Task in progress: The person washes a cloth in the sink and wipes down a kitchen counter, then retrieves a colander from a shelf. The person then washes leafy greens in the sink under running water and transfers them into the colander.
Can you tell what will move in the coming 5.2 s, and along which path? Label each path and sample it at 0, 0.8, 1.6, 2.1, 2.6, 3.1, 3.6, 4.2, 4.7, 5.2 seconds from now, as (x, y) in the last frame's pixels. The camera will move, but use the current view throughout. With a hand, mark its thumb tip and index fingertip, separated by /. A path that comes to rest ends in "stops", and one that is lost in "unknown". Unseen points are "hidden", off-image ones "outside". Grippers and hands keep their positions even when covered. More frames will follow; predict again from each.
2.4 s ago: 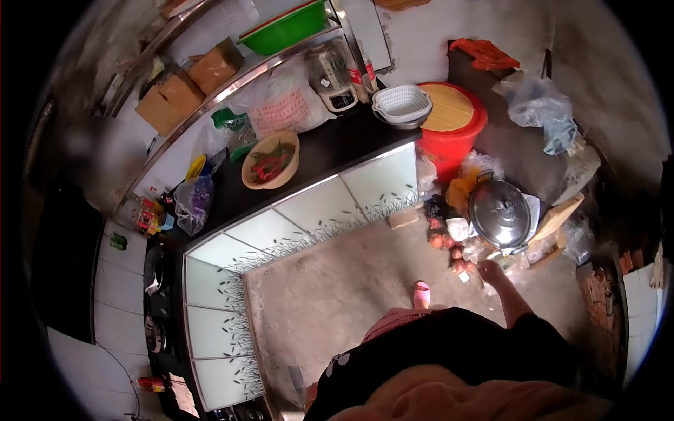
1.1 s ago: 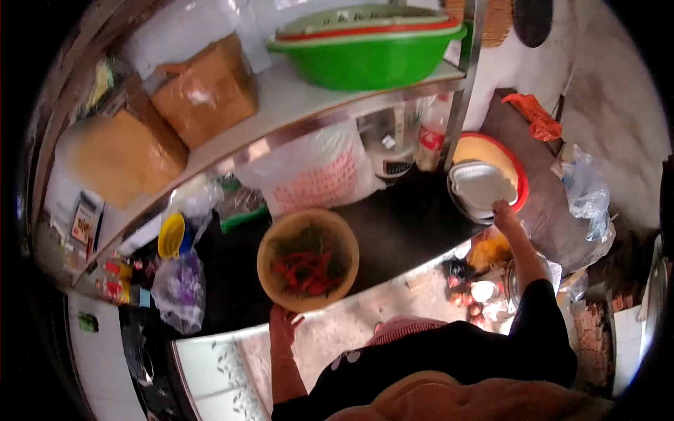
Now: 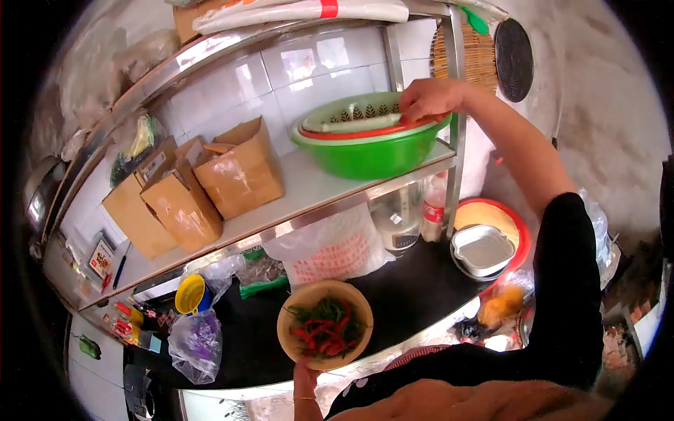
light green plastic colander: (356, 114) (470, 166) hidden hidden hidden hidden hidden hidden hidden hidden
left hand: (305, 356)/(309, 349) (296, 364)/(311, 354) (493, 391)/(492, 390) (567, 401)/(562, 403) unknown
right hand: (406, 123)/(410, 123) (564, 253)/(564, 234) unknown

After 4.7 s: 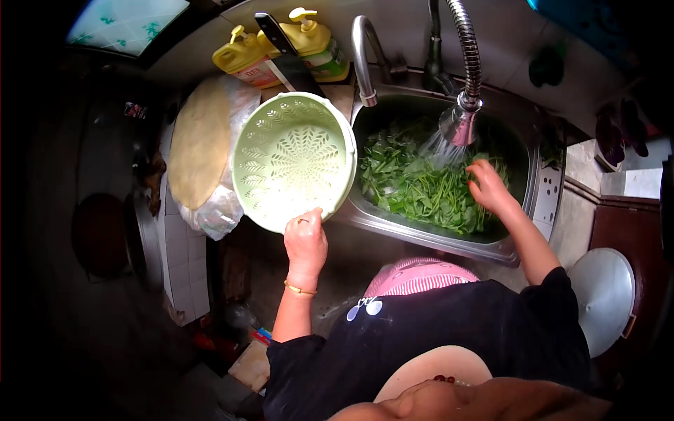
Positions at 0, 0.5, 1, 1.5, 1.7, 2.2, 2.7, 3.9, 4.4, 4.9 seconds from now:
left hand: (315, 220)/(318, 210) (335, 237)/(337, 214) (424, 188)/(419, 156) (442, 143)/(439, 143) (429, 145)/(433, 147) (413, 164)/(399, 150) (400, 160)/(394, 157) (373, 157)/(374, 160) (380, 157)/(377, 163) (382, 155)/(382, 159)
right hand: (472, 183)/(470, 170) (423, 196)/(422, 175) (453, 180)/(444, 160) (442, 157)/(449, 141) (456, 153)/(459, 142) (457, 208)/(439, 185) (455, 192)/(442, 171) (411, 176)/(398, 158) (412, 185)/(404, 166) (419, 159)/(401, 134)

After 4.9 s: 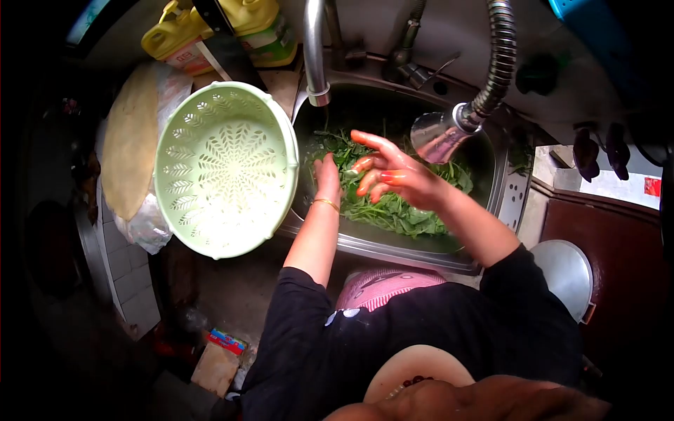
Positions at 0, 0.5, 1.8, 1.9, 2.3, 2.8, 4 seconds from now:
bunch of leafy greens: hidden hidden (347, 147) (335, 157) (349, 167) (341, 140) (352, 145)
left hand: (328, 152)/(328, 156) (326, 153)/(324, 156) (345, 156)/(330, 147) (329, 152)/(316, 152) (328, 142)/(336, 137) (334, 162)/(321, 147) (364, 142)/(361, 130)
right hand: (380, 176)/(356, 138) (501, 127)/(477, 114) (370, 131)/(364, 117) (351, 118)/(350, 102) (337, 139)/(338, 141) (366, 122)/(350, 101) (381, 136)/(361, 147)

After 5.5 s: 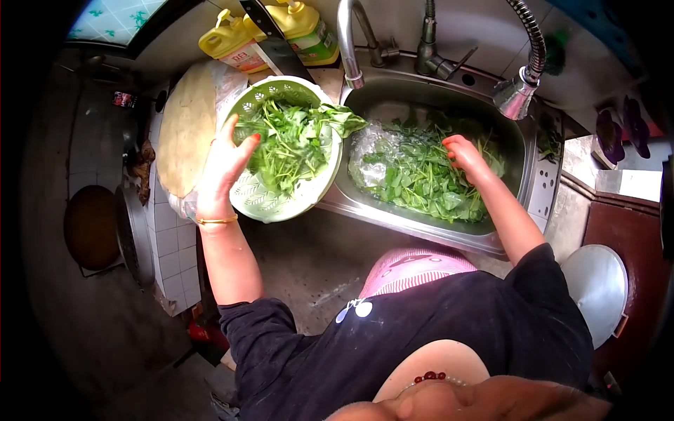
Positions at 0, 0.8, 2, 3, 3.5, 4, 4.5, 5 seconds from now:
bunch of leafy greens: hidden hidden hidden (383, 159) (389, 155) (384, 150) (379, 128) (367, 104)
left hand: (252, 137)/(234, 117) (284, 125)/(283, 119) (377, 146)/(367, 147) (351, 142)/(364, 137) (358, 151)/(364, 150) (376, 141)/(378, 133) (351, 117)/(354, 95) (332, 81)/(339, 55)
right hand: (447, 145)/(443, 142) (415, 158)/(408, 137) (399, 175)/(380, 149) (395, 154)/(379, 142) (406, 117)/(401, 103) (388, 129)/(379, 139) (466, 109)/(440, 101) (478, 149)/(466, 149)

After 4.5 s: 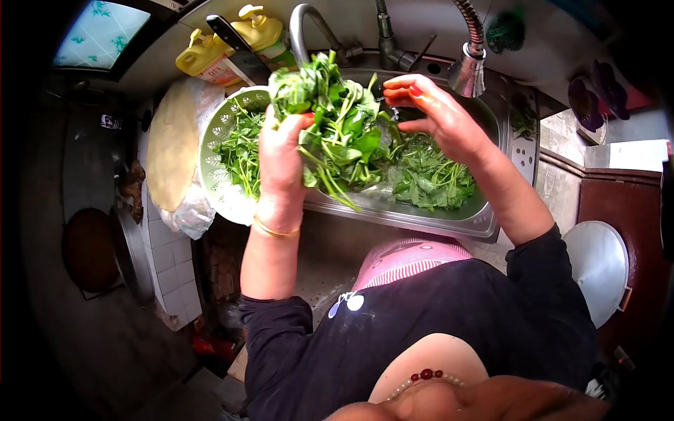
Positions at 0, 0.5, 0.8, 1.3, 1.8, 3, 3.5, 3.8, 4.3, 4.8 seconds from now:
bunch of leafy greens: (332, 121) (308, 99) (268, 97) (246, 156) (255, 154) stops
left hand: (304, 115)/(306, 95) (277, 85)/(283, 62) (217, 86)/(221, 64) (227, 149)/(216, 146) (320, 154)/(313, 140) (342, 143)/(332, 139) (344, 143)/(353, 142) (340, 143)/(351, 139) (342, 141)/(340, 142) (343, 141)/(354, 139)
right hand: (411, 91)/(389, 88) (445, 132)/(434, 135) (446, 134)/(436, 137) (443, 132)/(442, 128) (388, 177)/(373, 151) (403, 181)/(381, 164) (395, 164)/(380, 144) (381, 140)/(368, 126) (403, 137)/(393, 123) (395, 152)/(379, 128)

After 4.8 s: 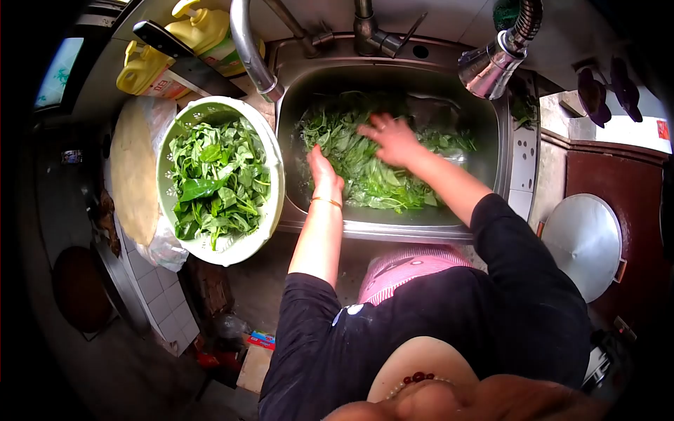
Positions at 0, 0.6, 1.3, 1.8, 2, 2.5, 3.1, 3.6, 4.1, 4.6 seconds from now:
bunch of leafy greens: (348, 147) (352, 142) (351, 154) (357, 129) (347, 143) (351, 143) (362, 145) (352, 134) (346, 144) (116, 227)
left hand: (318, 144)/(329, 139) (322, 144)/(319, 142) (334, 139)/(330, 129) (329, 141)/(323, 122) (329, 148)/(310, 142) (320, 140)/(300, 138) (369, 141)/(354, 122) (354, 148)/(330, 114) (334, 176)/(313, 117) (93, 249)/(89, 205)
right hand: (379, 151)/(359, 125) (417, 148)/(395, 131) (348, 148)/(344, 131) (401, 113)/(392, 82) (373, 145)/(369, 117) (393, 119)/(387, 103) (368, 114)/(352, 123) (394, 156)/(368, 121) (454, 126)/(432, 124) (443, 128)/(429, 130)

